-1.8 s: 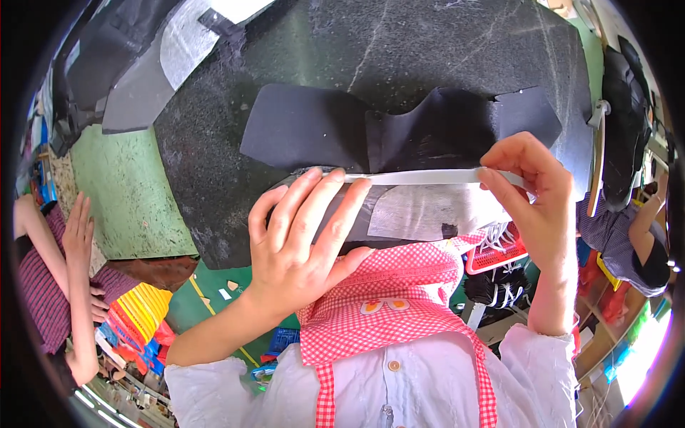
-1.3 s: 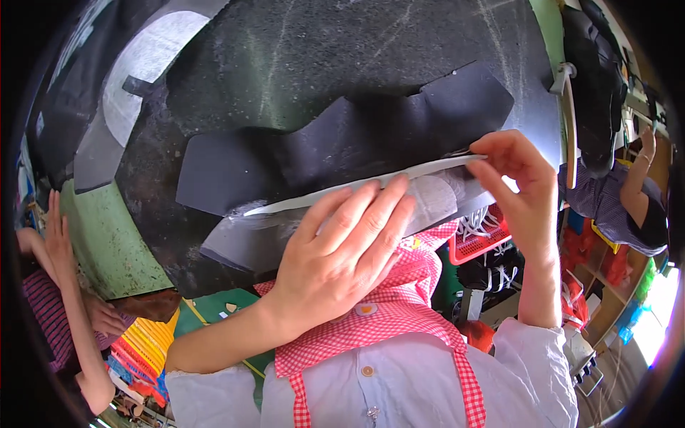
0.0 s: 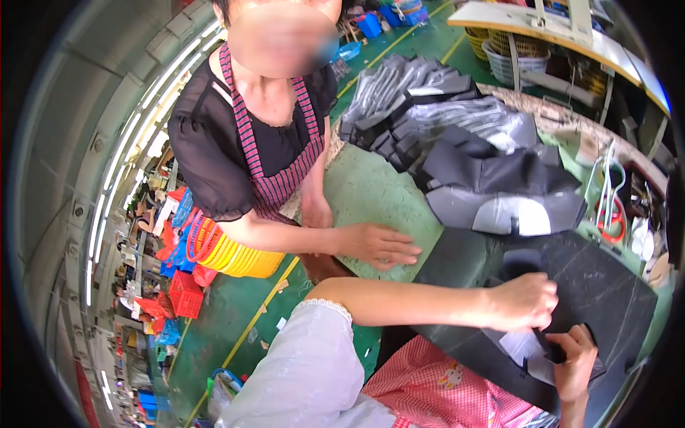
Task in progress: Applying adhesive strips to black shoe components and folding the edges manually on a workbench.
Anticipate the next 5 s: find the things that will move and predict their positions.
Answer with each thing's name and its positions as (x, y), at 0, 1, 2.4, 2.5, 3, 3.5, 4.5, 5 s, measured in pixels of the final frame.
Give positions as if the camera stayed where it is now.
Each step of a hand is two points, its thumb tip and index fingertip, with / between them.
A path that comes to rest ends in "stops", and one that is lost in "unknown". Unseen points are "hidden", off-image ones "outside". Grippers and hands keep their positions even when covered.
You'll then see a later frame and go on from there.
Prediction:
black shoe upper with grey lining: (535, 337) (509, 316) (533, 355) (542, 359) (522, 350) (509, 342) (454, 387) (454, 387)
black shoe upper with grey lining: (505, 193) (505, 193) (505, 193) (505, 193) (505, 193) (505, 193) (505, 193) (551, 208)
left hand: (531, 336)/(532, 328) (488, 300)/(512, 273) (529, 380)/(564, 338) (543, 374)/(570, 340) (544, 358)/(556, 351) (503, 370)/(526, 364) (499, 324)/(527, 319) (542, 255)/(562, 229)
right hand: (555, 356)/(554, 343) (525, 324)/(524, 312) (587, 385)/(592, 344) (590, 379)/(595, 346) (573, 372)/(578, 357) (552, 399)/(562, 379) (608, 213)/(610, 208) (625, 351)/(624, 345)

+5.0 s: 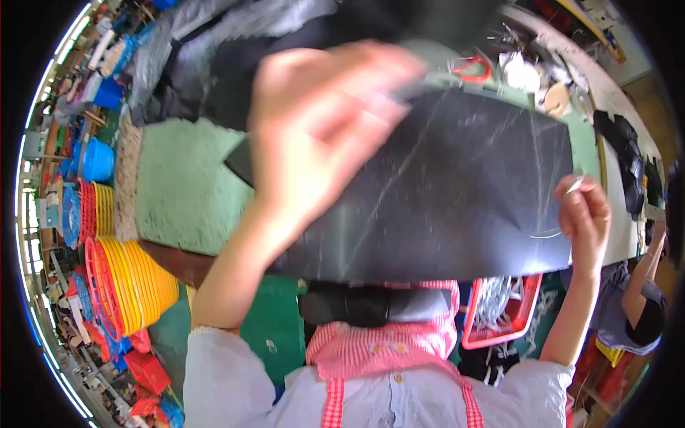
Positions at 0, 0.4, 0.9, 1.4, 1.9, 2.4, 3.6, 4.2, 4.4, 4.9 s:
black shoe upper with grey lining: (353, 53) (410, 224) (412, 227) (419, 231) (416, 226) (429, 222) (416, 237) (433, 244) (408, 240) (431, 226)
white adhesive strip: (573, 188) (431, 248) (410, 239) (434, 233) (426, 234) (431, 231) hidden hidden hidden hidden
left hand: (378, 122)/(390, 75) (369, 288)/(394, 274) (361, 282)/(378, 251) (368, 271)/(386, 238) (422, 282)/(447, 250) (419, 262)/(439, 237) (337, 209)/(383, 174) (325, 226)/(352, 210) (341, 279)/(362, 231) (467, 238)/(471, 222)
right hand: (563, 188)/(557, 183) (432, 247)/(435, 239) (394, 235)/(408, 220) (471, 235)/(476, 228) (498, 227)/(501, 219) (465, 224)/(469, 161) (410, 241)/(408, 209) (391, 263)/(371, 222) (454, 276)/(431, 241) (515, 228)/(514, 211)

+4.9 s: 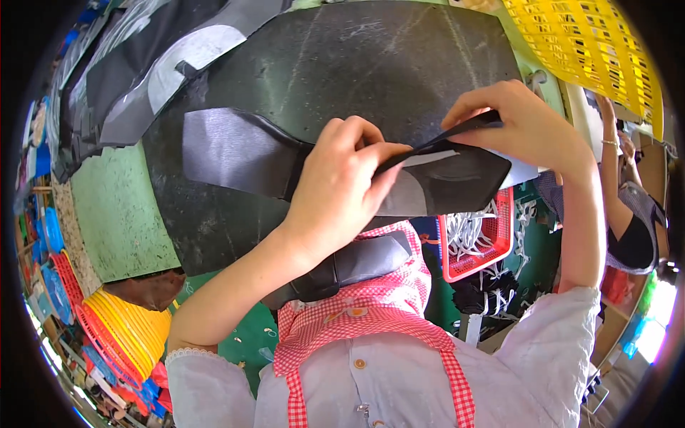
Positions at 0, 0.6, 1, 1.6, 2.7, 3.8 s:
black shoe upper with grey lining: (353, 166) (346, 174) (346, 178) (358, 224) (317, 273) (317, 273)
white adhesive strip: hidden hidden hidden hidden outside (421, 22)
left hand: (396, 169)/(398, 149) (376, 200)/(406, 167) (334, 223)/(380, 178) (353, 256)/(340, 244) (239, 72)/(230, 29) (232, 74)/(226, 43)
right hand: (458, 144)/(452, 124) (479, 179)/(452, 159) (425, 223)/(416, 177) (394, 238)/(377, 230) (367, 12)/(360, 0) (426, 7)/(431, 23)

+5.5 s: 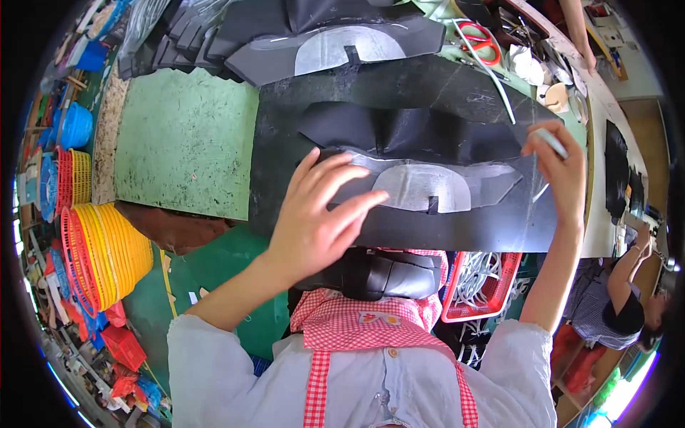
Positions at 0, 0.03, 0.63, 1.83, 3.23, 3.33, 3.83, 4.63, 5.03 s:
black shoe upper with grey lining: (412, 160) (409, 162) (405, 160) (406, 171) (400, 166) (404, 166) (407, 163) (405, 158) (415, 149)
white adhesive strip: (553, 144) (544, 149) (403, 163) (414, 175) (419, 176) (417, 175) (422, 172) (400, 165) hidden
left hand: (364, 221)/(388, 207) (355, 217)/(378, 201) (343, 218)/(369, 205) (356, 212)/(367, 166) (416, 226)/(438, 193) (417, 222)/(431, 191) (420, 216)/(417, 202) (406, 216)/(415, 206) (413, 160)/(432, 119)
right hand: (531, 129)/(526, 119) (519, 139)/(515, 133) (387, 158)/(389, 153) (440, 184)/(451, 171) (465, 175)/(482, 172) (463, 175)/(480, 174) (468, 172)/(484, 175) (444, 171)/(463, 122) (428, 177)/(432, 111)

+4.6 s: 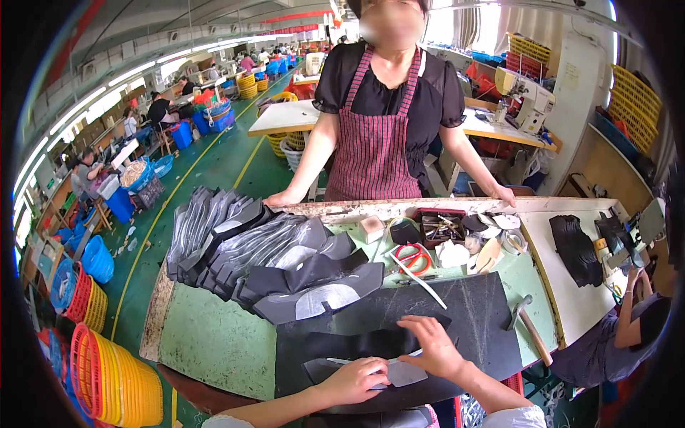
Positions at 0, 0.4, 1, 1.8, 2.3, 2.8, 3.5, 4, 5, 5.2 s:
black shoe upper with grey lining: (375, 356) (381, 349) (386, 351) (386, 350) (378, 365) (369, 359) (352, 359) (358, 359) (377, 363) (376, 366)
left hand: (382, 391)/(386, 383) (377, 357)/(381, 331) (374, 361)/(377, 326) (370, 354)/(376, 347) (366, 371)/(367, 357) (349, 375)/(364, 359) (326, 359)/(336, 339) (320, 361)/(328, 335) (328, 389)/(343, 361) (317, 401)/(329, 368)
right hand: (401, 357)/(403, 325) (394, 364)/(385, 324) (393, 360)/(388, 324) (401, 352)/(390, 346) (395, 380)/(386, 359) (388, 385)/(379, 366) (349, 366)/(345, 352) (349, 357)/(347, 351) (364, 386)/(352, 368) (387, 387)/(373, 371)

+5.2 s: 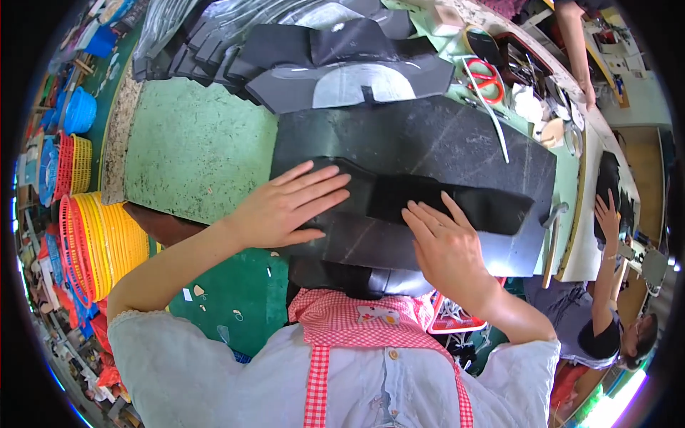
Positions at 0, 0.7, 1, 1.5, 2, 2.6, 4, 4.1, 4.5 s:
black shoe upper with grey lining: (405, 200) (419, 187) (414, 183) (393, 191) (423, 197) (376, 290) stops
black shoe upper with grey lining: (351, 66) (351, 66) (351, 66) (351, 66) (351, 66) (351, 66) (398, 199) (395, 202) (393, 211)
white adhesive strip: (490, 110) (490, 110) (490, 110) (490, 110) (490, 110) (468, 116) (507, 163) (508, 156) (375, 215)
left hand: (319, 239)/(347, 192) (450, 188)/(448, 180) (446, 195)/(449, 184) (419, 223)/(435, 201) (413, 242)/(437, 226) (382, 133)/(408, 110) (410, 261)/(439, 240) (395, 265)/(424, 252) (325, 257)/(354, 246)
right hand: (417, 239)/(406, 211) (488, 187)/(482, 175) (479, 194)/(475, 178) (467, 231)/(466, 205) (490, 194)/(484, 186) (477, 139)/(484, 139) (506, 138)/(504, 129) (500, 168)/(493, 160) (366, 217)/(369, 210)

